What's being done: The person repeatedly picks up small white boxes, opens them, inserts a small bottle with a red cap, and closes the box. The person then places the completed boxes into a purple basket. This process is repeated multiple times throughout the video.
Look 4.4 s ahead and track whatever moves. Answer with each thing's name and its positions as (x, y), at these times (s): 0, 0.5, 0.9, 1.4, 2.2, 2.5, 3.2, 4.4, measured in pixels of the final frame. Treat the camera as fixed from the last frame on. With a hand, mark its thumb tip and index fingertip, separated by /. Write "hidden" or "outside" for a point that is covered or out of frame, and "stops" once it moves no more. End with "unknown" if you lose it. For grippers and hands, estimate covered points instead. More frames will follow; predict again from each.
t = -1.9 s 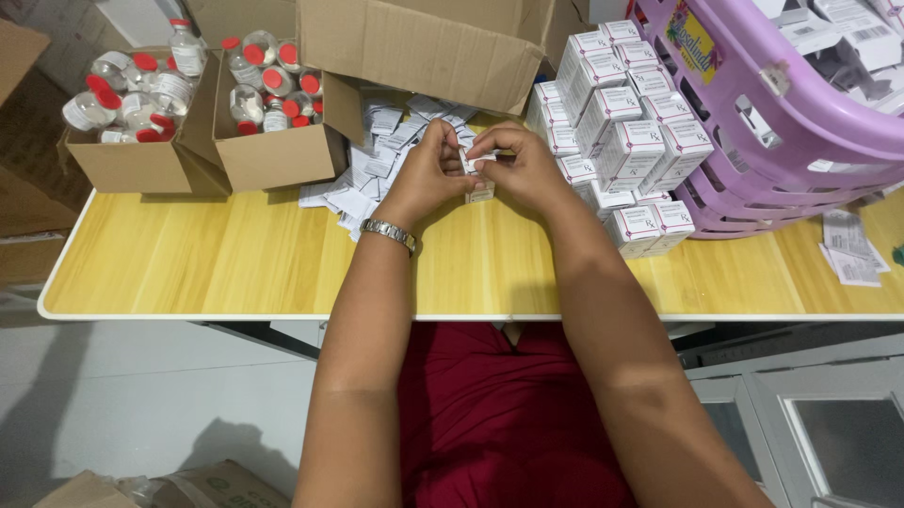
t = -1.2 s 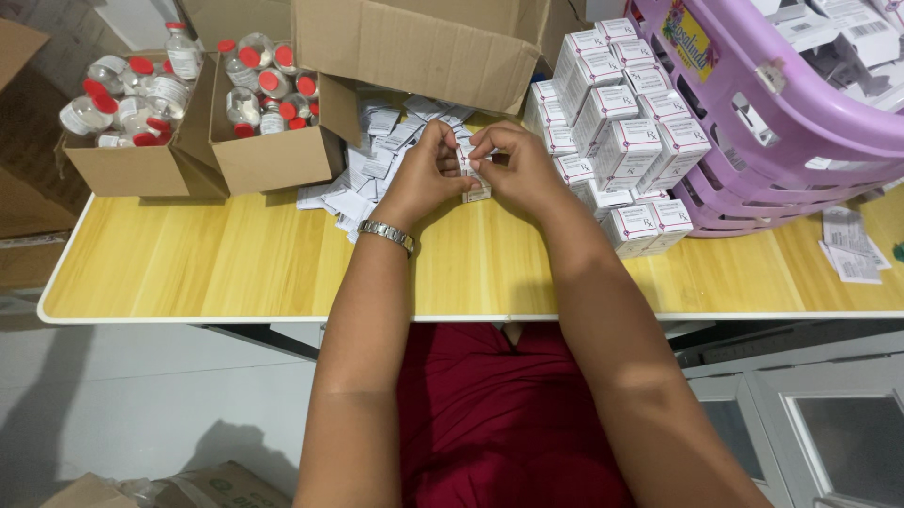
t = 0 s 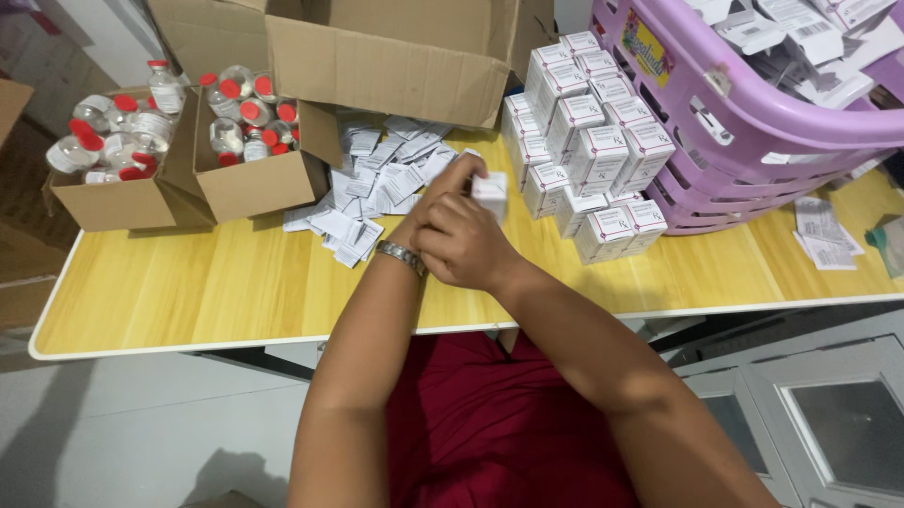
small white medicine box: (489, 195) (554, 210) stops
folded white paper leaflet: hidden hidden (431, 176) (407, 169) (486, 142) (669, 68) hidden outside
left hand: (479, 191)/(483, 179) (558, 244)/(529, 202) (434, 186)/(440, 169) (414, 182)/(403, 150) (489, 154)/(487, 141) (644, 94)/(665, 64) (788, 48)/outside (644, 64)/outside
right hand: (424, 247)/(426, 244) (434, 253)/(431, 249) (473, 186)/(470, 180) (446, 212)/(438, 195) (790, 2)/outside (778, 115)/(767, 46) (805, 134)/(810, 126) outside

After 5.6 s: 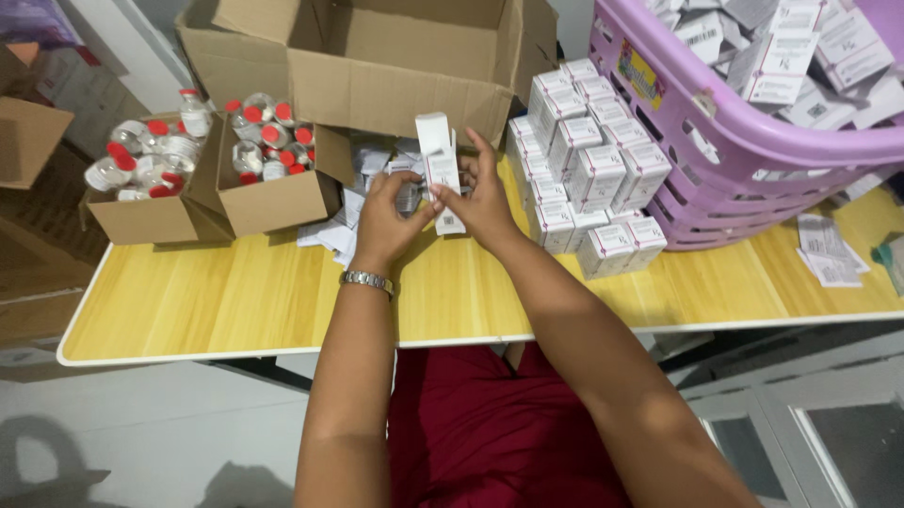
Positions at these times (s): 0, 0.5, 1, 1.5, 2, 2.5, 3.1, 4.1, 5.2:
small white medicine box: (441, 172) (454, 203) (415, 177) (419, 183) (427, 184) (428, 190) (431, 189) (421, 180) (423, 181)
left hand: (439, 208)/(414, 177) (476, 256)/(443, 158) (428, 207)/(400, 144) (412, 198)/(405, 146) (428, 201)/(424, 161) (428, 208)/(419, 170) (425, 197)/(417, 171) (436, 199)/(416, 167) (436, 196)/(422, 170)
right hand: (435, 189)/(471, 131) (459, 168)/(445, 169) (445, 184)/(431, 166) (443, 188)/(435, 158) (435, 188)/(435, 160) (443, 193)/(427, 171) (448, 181)/(436, 176) (443, 182)/(435, 170) (450, 186)/(439, 173)

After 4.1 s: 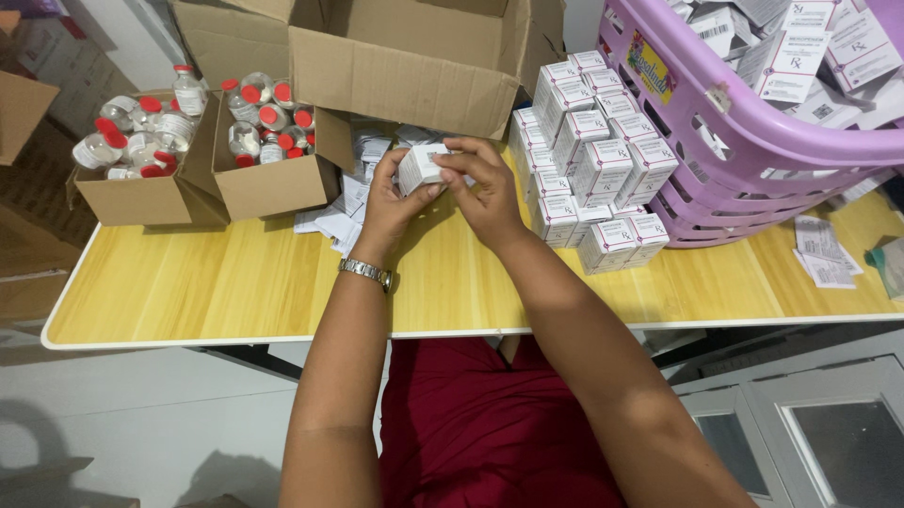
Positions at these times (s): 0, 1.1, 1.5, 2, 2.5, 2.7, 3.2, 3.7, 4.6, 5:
small white medicine box: (422, 169) (424, 170) (415, 161) (437, 187) (431, 210) (428, 208) (431, 204) (430, 209) (435, 205) (432, 220)
small clear bottle with red cap: (256, 89) (256, 89) (256, 89) (256, 89) (256, 89) (256, 89) (256, 89) (256, 89) (233, 64) (421, 183)
left hand: (436, 189)/(417, 156) (437, 186)/(423, 158) (426, 176)/(414, 152) (430, 206)/(421, 175) (412, 199)/(411, 180) (405, 192)/(406, 176) (408, 191)/(413, 181) (341, 144)/(335, 141) (201, 62)/(201, 39) (404, 155)/(416, 146)
right hand: (445, 172)/(438, 159) (453, 176)/(441, 162) (435, 186)/(425, 158) (461, 160)/(464, 153) (435, 215)/(417, 161) (435, 219)/(424, 177) (434, 218)/(449, 190) (424, 211)/(443, 186) (445, 175)/(450, 166) (440, 207)/(433, 190)

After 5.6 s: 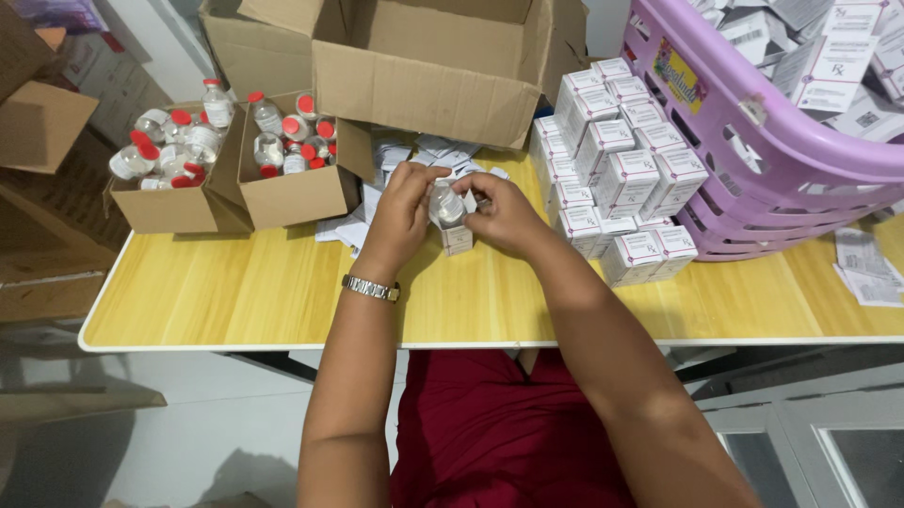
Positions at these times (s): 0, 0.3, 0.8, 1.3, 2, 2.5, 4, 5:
small clear bottle with red cap: (448, 206) (445, 208) (435, 208) (443, 205) (449, 222) (450, 221) (454, 223) (447, 220)
folded white paper leaflet: hidden hidden hidden hidden hidden (419, 213) (451, 185) (457, 184)
left hand: (428, 188)/(445, 172) (439, 188)/(436, 177) (447, 196)/(430, 194) (445, 208)/(442, 194) (433, 199)/(426, 197) (422, 224)/(423, 202) (436, 200)/(447, 158) (444, 214)/(417, 151)
right hand: (465, 219)/(454, 193) (467, 220)/(461, 199) (453, 233)/(455, 206) (453, 224)/(453, 200) (452, 228)/(451, 211) (450, 230)/(450, 202) (452, 203)/(455, 174) (467, 191)/(475, 183)

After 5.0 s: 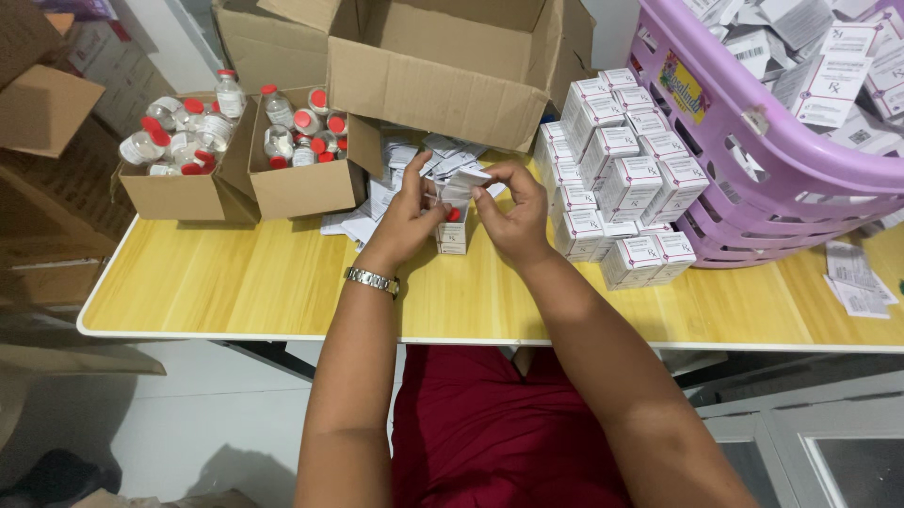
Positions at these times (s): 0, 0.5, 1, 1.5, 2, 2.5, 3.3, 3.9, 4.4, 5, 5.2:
small white medicine box: (452, 233) (451, 234) (451, 235) (452, 235) (451, 234) (449, 233) (457, 223) (457, 218) (457, 218) (458, 220) (486, 238)
folded white paper leaflet: (465, 182) (454, 185) (440, 192) (444, 195) (446, 195) (447, 202) hidden hidden hidden hidden hidden
left hand: (450, 211)/(426, 149) (441, 218)/(436, 166) (440, 225)/(439, 173) (445, 226)/(441, 175) (446, 225)/(439, 173) (447, 228)/(441, 176) (453, 224)/(447, 196) (451, 222)/(437, 204) (449, 222)/(431, 202) (454, 221)/(449, 200) (470, 244)/(470, 209)
right hand: (475, 189)/(483, 181) (471, 196)/(462, 168) (460, 205)/(443, 189) (460, 206)/(452, 193) (455, 210)/(453, 196) (456, 205)/(461, 203) (474, 192)/(477, 173) (462, 201)/(465, 198) (454, 207)/(460, 204) (454, 222)/(457, 211) (504, 224)/(508, 215)

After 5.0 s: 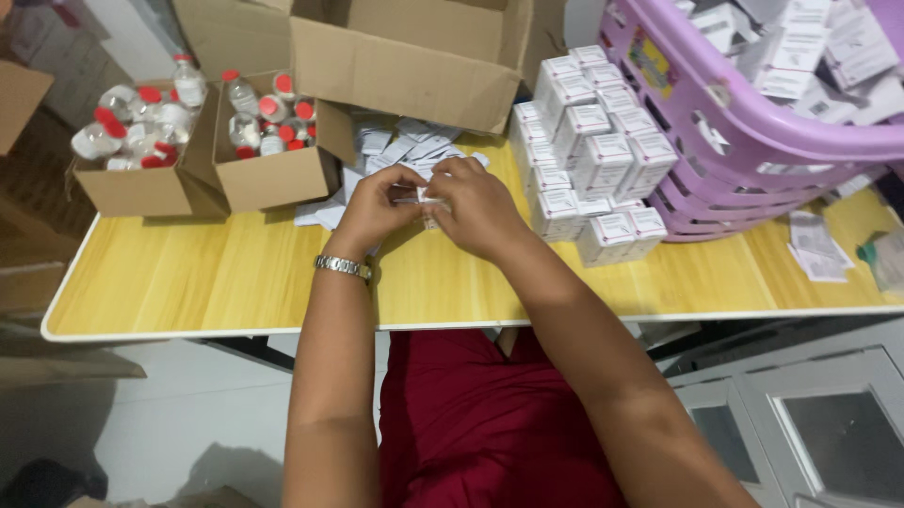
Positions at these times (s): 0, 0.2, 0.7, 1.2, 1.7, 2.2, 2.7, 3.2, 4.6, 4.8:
small white medicine box: (431, 207) (457, 224) (578, 243) stops
flattened white medicine carton: hidden hidden hidden hidden hidden hidden hidden (707, 27) (409, 157) (412, 157)
left hand: (430, 210)/(423, 189) (446, 231)/(445, 196) (574, 267)/(568, 227) (569, 278)/(539, 198) (570, 269)/(543, 207) (571, 254)/(548, 181) (720, 151)/(741, 87) (628, 69)/(607, 8) (387, 150)/(383, 131) (393, 152)/(395, 128)
right hand: (428, 210)/(431, 199) (477, 209)/(481, 200) (620, 261)/(666, 230) (609, 272)/(656, 231) (613, 261)/(664, 224) (723, 199)/(753, 211) (752, 104)/(739, 58) outside (429, 183)/(429, 158) (433, 178)/(433, 162)

